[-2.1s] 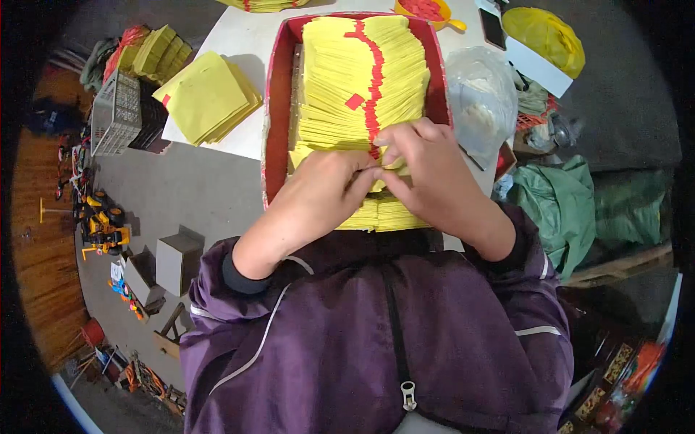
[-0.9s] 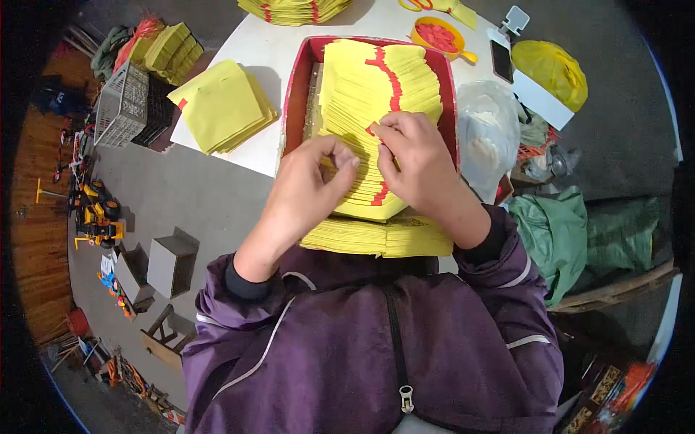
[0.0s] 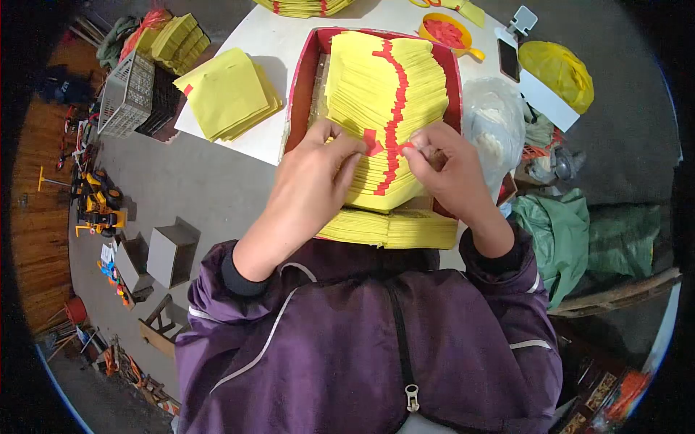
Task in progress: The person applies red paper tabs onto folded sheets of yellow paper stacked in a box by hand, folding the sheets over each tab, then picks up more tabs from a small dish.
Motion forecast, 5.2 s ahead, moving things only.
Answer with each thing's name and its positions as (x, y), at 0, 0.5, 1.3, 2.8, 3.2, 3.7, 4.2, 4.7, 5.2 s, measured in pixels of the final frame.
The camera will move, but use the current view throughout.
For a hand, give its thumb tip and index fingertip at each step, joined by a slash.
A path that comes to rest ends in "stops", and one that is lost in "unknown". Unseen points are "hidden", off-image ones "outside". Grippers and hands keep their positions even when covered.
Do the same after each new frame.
red paper tab: (406, 145) (392, 183) (395, 184) (395, 190) (393, 199) (393, 193) (400, 184) (391, 201) (393, 196)
left hand: (348, 166)/(350, 157) (352, 203)/(355, 193) (360, 193)/(366, 183) (376, 207)/(379, 198) (378, 208)/(386, 199) (377, 207)/(382, 190) (366, 208)/(369, 195) (374, 212)/(374, 201) (375, 204)/(375, 196)
right hand: (411, 156)/(412, 145) (403, 194)/(397, 179) (408, 201)/(404, 180) (409, 204)/(408, 184) (407, 205)/(409, 184) (407, 205)/(409, 188) (411, 193)/(408, 179) (413, 199)/(396, 197) (411, 203)/(405, 181)

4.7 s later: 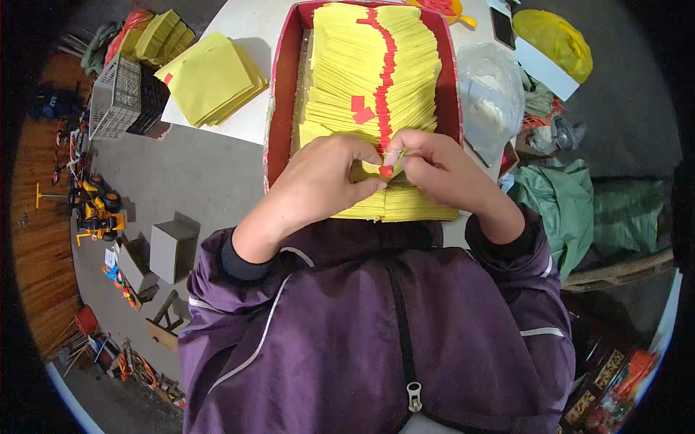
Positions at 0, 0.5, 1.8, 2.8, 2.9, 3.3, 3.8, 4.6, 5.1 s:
red paper tab: (364, 116) (364, 116) (364, 116) (364, 116) (364, 116) (364, 116) (364, 116) (378, 127) (394, 142)
folded yellow paper sheet: hidden hidden hidden (397, 180) (389, 174) (387, 172) (374, 170) (369, 171) (380, 170)
left hand: (367, 183)/(368, 172) (368, 175)/(368, 167) (365, 172)/(365, 162) (369, 167)/(369, 172) (370, 167)/(368, 171) (374, 177)/(373, 169) (342, 161)/(342, 149) (358, 143)/(361, 133) (350, 176)/(355, 164)
right hand: (409, 167)/(390, 166) (407, 172)/(399, 148) (406, 191)/(397, 187) (410, 187)/(405, 162) (408, 182)/(400, 154) (439, 148)/(443, 118) (472, 138)/(473, 120) (387, 143)/(377, 119) (412, 156)/(406, 149)

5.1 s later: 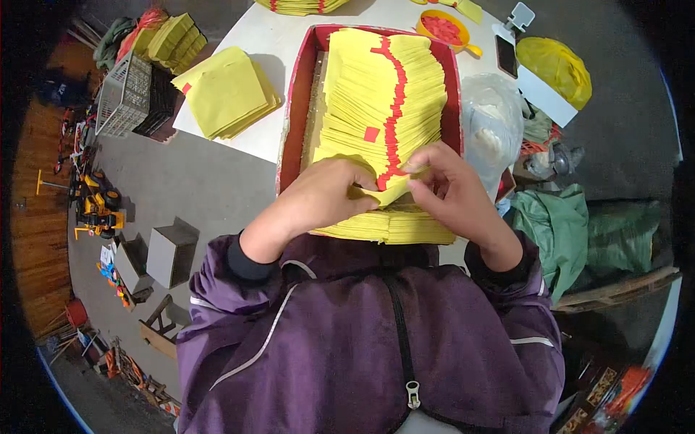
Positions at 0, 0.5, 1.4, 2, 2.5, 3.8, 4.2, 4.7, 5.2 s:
red paper tab: (400, 170) (387, 192) (382, 187) hidden hidden hidden hidden hidden hidden
folded yellow paper sheet: hidden hidden hidden (387, 207) (389, 197) (379, 187) (382, 193) stops
left hand: (358, 200)/(362, 188) (371, 205)/(373, 196) (370, 198)/(376, 183) (369, 210)/(371, 205) (369, 191)/(374, 185) (347, 187)/(345, 174) (348, 195)/(347, 173) (320, 176)/(316, 152) (234, 267)/(227, 261)
right hand: (416, 185)/(411, 178) (408, 195)/(395, 183) (404, 212)/(399, 204) (408, 209)/(404, 201) (407, 200)/(403, 182) (409, 229)/(402, 213) (458, 188)/(450, 167) (513, 73)/(531, 72) (471, 59)/(478, 53)

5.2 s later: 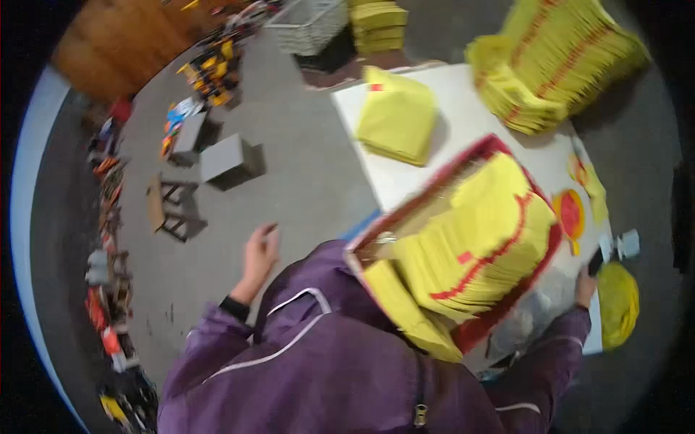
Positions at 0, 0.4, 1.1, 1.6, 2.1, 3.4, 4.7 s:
left hand: (275, 236)/(275, 226) (240, 292)/(239, 291) (244, 294)/(243, 294) (243, 293)/(243, 292) (250, 284)/(249, 281) (342, 208)/(350, 188) (434, 250)/(434, 243)
right hand: (569, 254)/(576, 253) (585, 266)/(591, 277) (582, 259)/(592, 273) (582, 259)/(594, 272) (582, 259)/(597, 273) (495, 349)/(520, 343) (463, 295)/(476, 271)

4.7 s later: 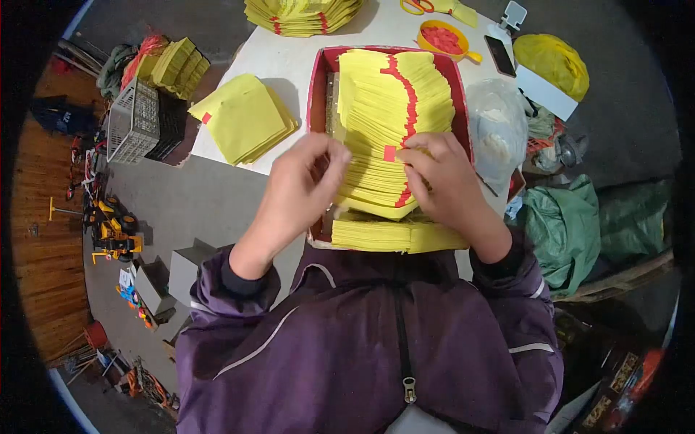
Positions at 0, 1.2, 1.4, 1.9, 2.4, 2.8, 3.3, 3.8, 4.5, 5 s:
red paper tab: (390, 153) (420, 181) (414, 195) (409, 207) (410, 201) (410, 209) hidden hidden hidden hidden
folded yellow paper sheet: (395, 215) (398, 211) (407, 208) (409, 209) (408, 211) (409, 215) (407, 209) hidden hidden hidden
left hand: (352, 172)/(347, 167) (375, 219)/(379, 205) (389, 217)/(390, 206) (400, 217)/(398, 210) (394, 213)/(399, 205) (396, 216)/(402, 206) (392, 217)/(393, 202) (393, 208)/(394, 203) (397, 212)/(394, 208) (374, 135)/(377, 140)
right hand: (414, 175)/(402, 150) (430, 197)/(423, 181) (435, 205)/(421, 196) (431, 203)/(413, 207) (419, 211)/(419, 194) (425, 217)/(423, 197) (427, 224)/(421, 216) (429, 226)/(426, 209) (411, 96)/(406, 82) (403, 82)/(390, 68)

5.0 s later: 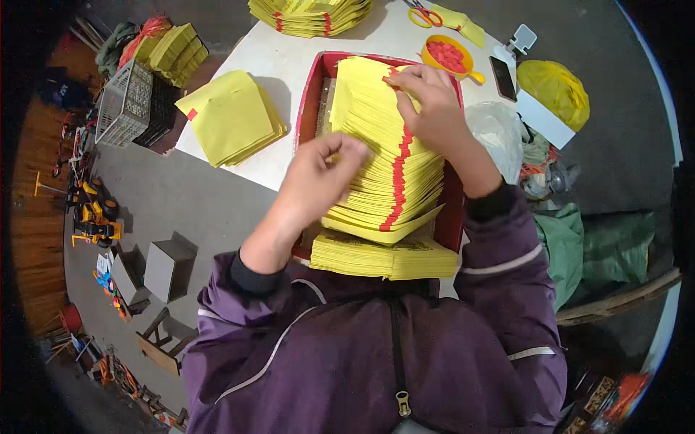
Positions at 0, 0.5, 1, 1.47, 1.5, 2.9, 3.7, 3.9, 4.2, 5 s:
red paper tab: (388, 80) (390, 167) (418, 213) (411, 231) (411, 229) (403, 246) (396, 213) (397, 235) stops
folded yellow paper sheet: (388, 238) (388, 238) (389, 240) (395, 236) (395, 235) (399, 241) (373, 213) (384, 230) (378, 232) (378, 232)
left hand: (366, 155)/(369, 160) (375, 168)/(387, 172) (358, 235)/(360, 226) (373, 238)/(376, 226) (374, 237)/(378, 225) (383, 243)/(391, 234) (340, 205)/(346, 183) (340, 218)/(345, 195) (344, 209)/(349, 189) (364, 224)/(392, 161)
right hand: (403, 98)/(391, 82) (411, 173)/(394, 154) (422, 215)/(418, 204) (416, 229)/(412, 223) (416, 227)/(413, 222) (413, 245)/(416, 223) (414, 236)/(408, 212) (435, 220)/(439, 183) (430, 219)/(422, 180) (435, 216)/(422, 180)

